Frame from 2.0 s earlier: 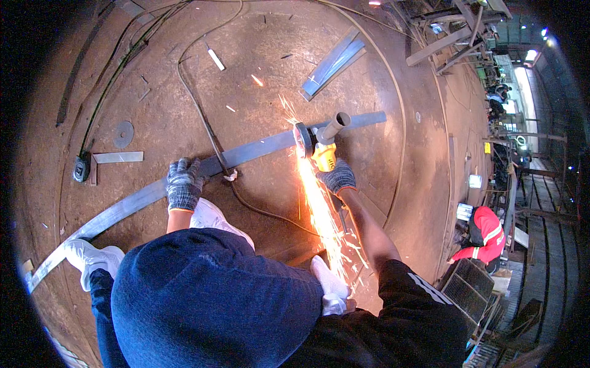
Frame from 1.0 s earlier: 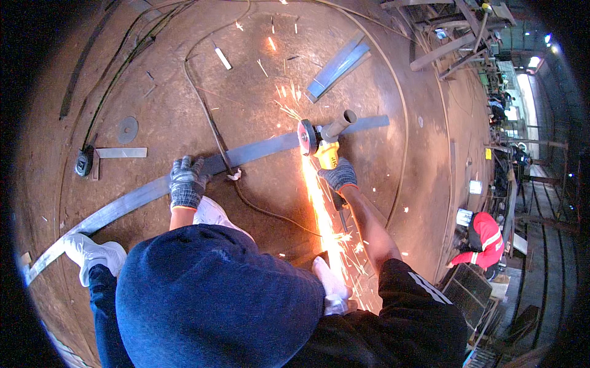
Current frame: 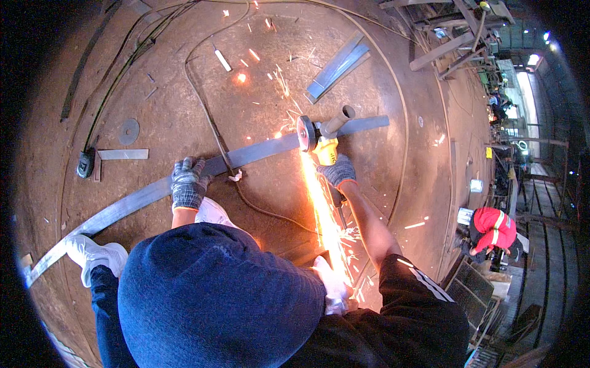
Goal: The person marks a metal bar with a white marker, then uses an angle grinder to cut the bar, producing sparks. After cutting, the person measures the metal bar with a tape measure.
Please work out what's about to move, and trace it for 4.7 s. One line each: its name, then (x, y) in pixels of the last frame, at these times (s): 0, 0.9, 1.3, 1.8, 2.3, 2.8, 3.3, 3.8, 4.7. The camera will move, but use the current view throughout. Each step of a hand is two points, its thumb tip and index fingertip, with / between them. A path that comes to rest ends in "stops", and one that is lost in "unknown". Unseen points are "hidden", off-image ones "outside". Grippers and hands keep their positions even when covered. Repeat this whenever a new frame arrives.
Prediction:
left hand: (207, 179)/(201, 162) (214, 181)/(208, 169) (224, 176)/(219, 166) (223, 176)/(215, 164) (221, 180)/(214, 164) (223, 184)/(207, 162) unknown

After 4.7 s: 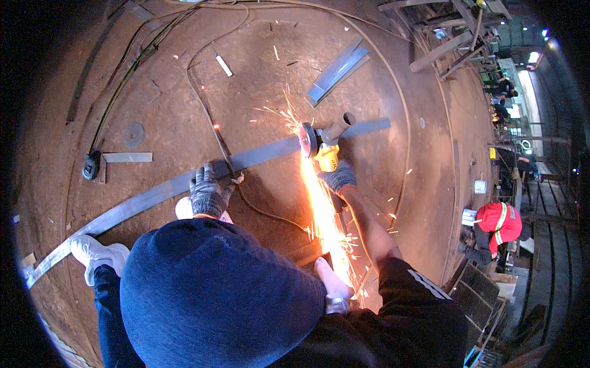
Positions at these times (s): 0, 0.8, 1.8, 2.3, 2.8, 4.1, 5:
yellow angle grinder: (327, 156) (384, 172) hidden (573, 149) (521, 87) (468, 26) (246, 6)
left hand: (228, 185)/(216, 168) (196, 188)/(193, 176) (366, 91)/(358, 84) (400, 42)/(386, 48) (352, 34)/(339, 38) (265, 73)/(254, 61) (191, 163)/(253, 94)
right hand: (317, 174)/(331, 168) (324, 183)/(330, 179) (401, 51)/(372, 42) (397, 128)/(399, 94) (329, 120)/(371, 82) (252, 42)/(259, 55) (236, 77)/(247, 74)

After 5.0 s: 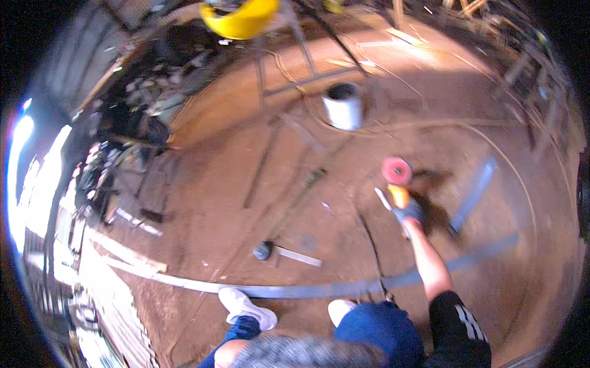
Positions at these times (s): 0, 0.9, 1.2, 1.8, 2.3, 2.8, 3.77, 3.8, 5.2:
yellow angle grinder: (399, 194) (402, 200) (421, 202) (436, 207) stops
long flat metal bar: (295, 292) (295, 292) (295, 292) (295, 292) (428, 292) (415, 291) (423, 289) (420, 288) (399, 281)
short flat metal bar piece: (479, 255) (479, 255) (479, 255) (479, 255) (506, 254) (499, 249) (508, 247) (510, 246) (504, 231)
left hand: (371, 325)/(383, 310) (321, 312)/(335, 293) (358, 283)/(358, 275) (410, 288)/(413, 265) (412, 281)/(406, 265) (412, 280)/(406, 265) (416, 281)/(408, 269) (415, 280)/(407, 270) (413, 274)/(403, 262)
right hand: (402, 206)/(410, 203) (396, 205)/(408, 199) (404, 217)/(415, 210) (482, 246)/(489, 249) (486, 245)/(490, 246) (506, 236)/(500, 241) (510, 238)/(504, 240) (510, 239)/(504, 240) (508, 223)/(502, 226)

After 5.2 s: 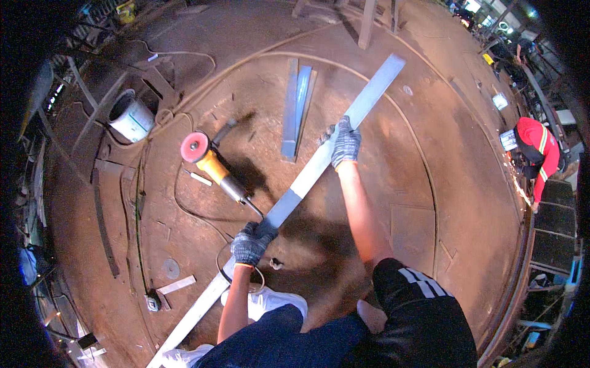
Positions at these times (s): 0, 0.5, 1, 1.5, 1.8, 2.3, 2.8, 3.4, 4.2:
long flat metal bar: (223, 278) (206, 282) (207, 279) (203, 275) (214, 267) (216, 267) stops
short flat metal bar piece: (348, 127) (369, 75) (340, 128) (276, 36) (317, 121) (303, 99) (300, 101) (297, 102) (294, 102)
left hand: (277, 233)/(260, 227) (262, 228)/(244, 223) (263, 226)/(245, 223) (265, 226)/(248, 218) (263, 229)/(250, 214) (263, 222)/(254, 213) (260, 227)/(251, 216) stops
right hand: (348, 117)/(343, 125) (343, 75)/(340, 83) (337, 108)/(330, 111) (252, 64)/(255, 61) (299, 109)/(297, 117) (299, 97)/(298, 97) (299, 124)/(308, 119) (292, 121)/(300, 118) (289, 118)/(299, 115)

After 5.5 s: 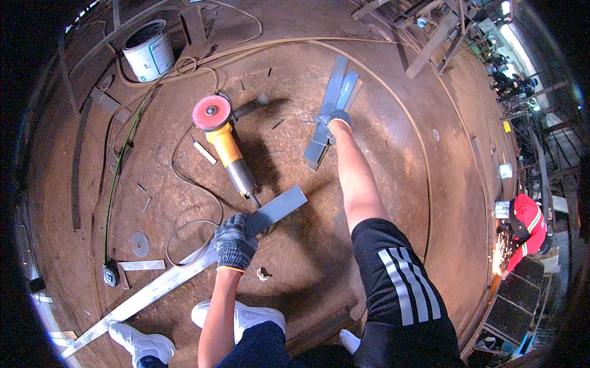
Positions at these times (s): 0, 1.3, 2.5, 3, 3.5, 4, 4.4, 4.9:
long flat metal bar: (198, 262) (160, 300) (209, 296) (223, 288) (257, 266) stops
tape measure with green blade: (111, 273) (111, 273) (111, 273) (111, 273) (111, 273) (111, 273) (107, 280) (106, 316)
left hand: (251, 235)/(247, 218) (185, 291)/(169, 275) (191, 302)/(181, 287) (183, 296)/(166, 266) (171, 288)/(163, 277) (142, 267)/(128, 259) (129, 272)/(120, 256) (119, 314)/(115, 297)
right hand: (316, 118)/(326, 120) (305, 209)/(299, 196) (364, 192)/(360, 183) (328, 226)/(323, 206) (283, 255)/(281, 226) (288, 254)/(286, 227) (287, 257)/(284, 229) (267, 248)/(270, 224)

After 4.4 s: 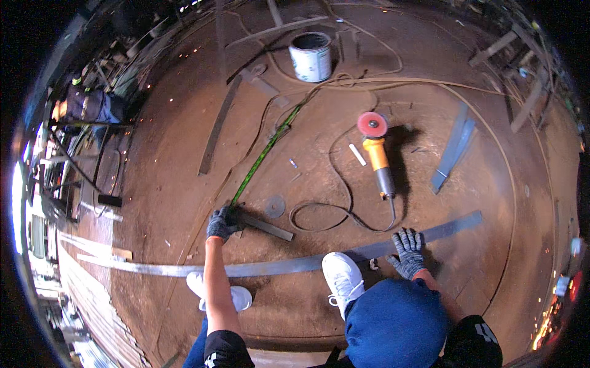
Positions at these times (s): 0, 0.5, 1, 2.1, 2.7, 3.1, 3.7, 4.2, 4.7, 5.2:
tape measure with green blade: (224, 219) (227, 241) (409, 259) (358, 264) (386, 256) (363, 256) (360, 247) (367, 252) (360, 252) (355, 252)
left hand: (246, 222)/(242, 207) (232, 246)/(235, 232) (381, 240)/(388, 232) (341, 266)/(340, 266) (369, 258)/(366, 258) (367, 260)/(365, 256) (364, 250)/(359, 244) (370, 252)/(360, 256) (358, 254)/(353, 255) (351, 261)/(360, 250)
right hand: (392, 258)/(399, 234) (388, 240)/(395, 223) (444, 209)/(435, 210) (467, 224)/(468, 224) (476, 217)/(478, 214) (474, 221)/(478, 214) (471, 222)/(477, 213) (477, 220)/(480, 211) (472, 219)/(478, 211) (465, 221)/(478, 213)

